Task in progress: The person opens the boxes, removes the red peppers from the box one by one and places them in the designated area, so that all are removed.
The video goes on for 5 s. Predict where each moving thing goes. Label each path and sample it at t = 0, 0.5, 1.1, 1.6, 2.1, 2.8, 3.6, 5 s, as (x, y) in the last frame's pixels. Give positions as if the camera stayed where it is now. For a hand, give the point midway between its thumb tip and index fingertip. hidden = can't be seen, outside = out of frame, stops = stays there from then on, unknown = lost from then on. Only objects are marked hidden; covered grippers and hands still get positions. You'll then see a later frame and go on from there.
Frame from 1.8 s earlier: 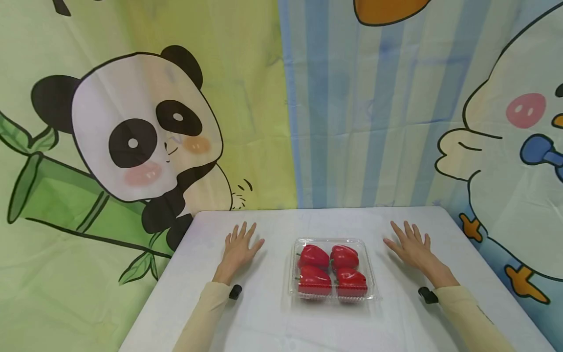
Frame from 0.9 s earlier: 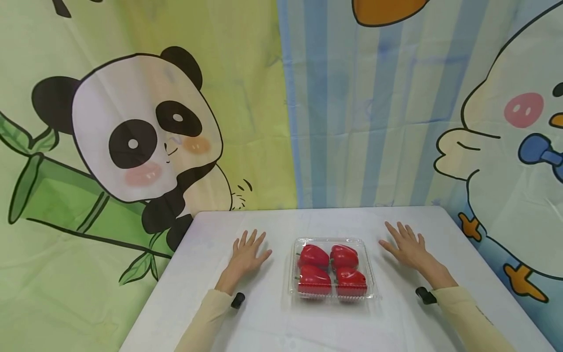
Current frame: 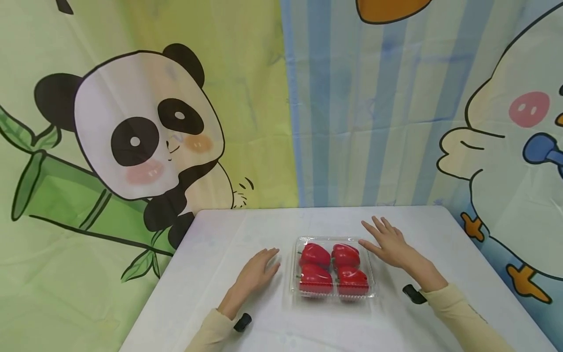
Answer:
left hand: (276, 259) (279, 266) (285, 284) (286, 288) (288, 292) (289, 294) stops
right hand: (360, 235) (344, 243) (314, 262) (298, 284) (289, 296) stops

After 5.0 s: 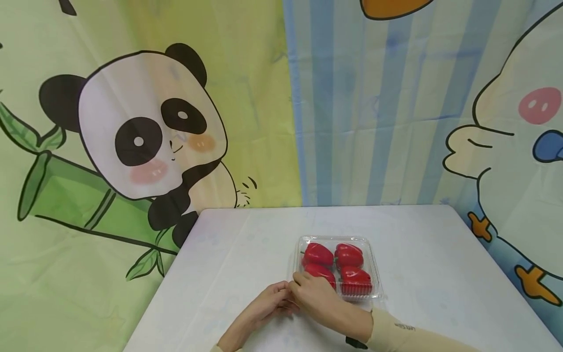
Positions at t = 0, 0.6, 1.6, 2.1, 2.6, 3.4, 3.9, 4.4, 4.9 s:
clear plastic clamshell box: (336, 268) (335, 266) (337, 264) (337, 262) (336, 256) (335, 248) (335, 248) (335, 253) (335, 256)
left hand: (294, 296) (293, 279) (298, 254) stops
right hand: (291, 295) (304, 292) (352, 282) (378, 261) (376, 231) (368, 220) (363, 222) (362, 226) (361, 230)

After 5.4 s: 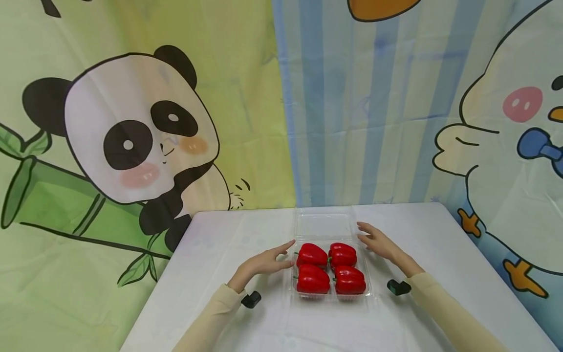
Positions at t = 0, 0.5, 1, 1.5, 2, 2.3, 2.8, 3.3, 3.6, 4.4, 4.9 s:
right hand: (356, 231) (357, 233) (355, 233) (350, 236) (345, 246) (342, 255) (342, 260) stops

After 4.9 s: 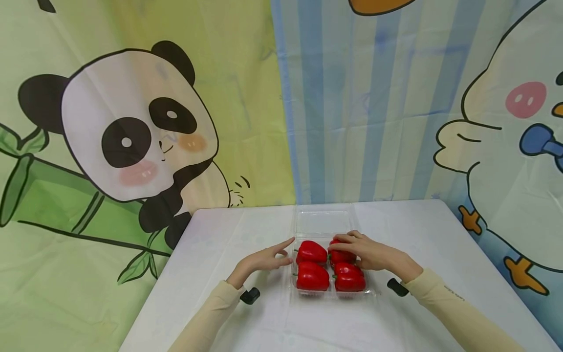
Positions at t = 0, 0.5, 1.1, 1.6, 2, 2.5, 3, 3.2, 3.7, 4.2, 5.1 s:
red bell pepper: (342, 251) (342, 250) (342, 249) (342, 249) (341, 248) (342, 245) (345, 241) (347, 239) (353, 232) (362, 229) (374, 227)
right hand: (341, 260) (341, 259) (341, 257) (341, 256) (341, 255) (341, 249) (343, 244) (345, 242) (351, 235) (359, 232) (370, 229)

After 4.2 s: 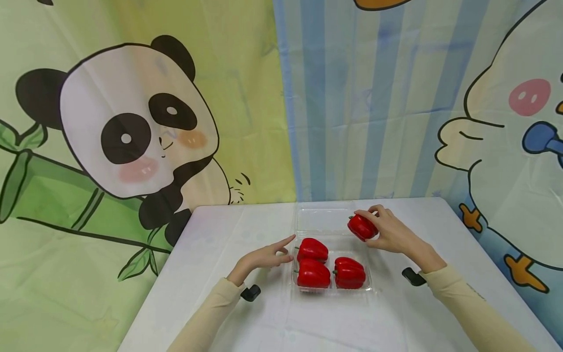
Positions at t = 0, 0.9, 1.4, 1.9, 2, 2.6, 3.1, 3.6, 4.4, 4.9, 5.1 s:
red bell pepper: (363, 227) (375, 225) stops
right hand: (360, 229) (371, 226) (375, 229) (374, 228) stops

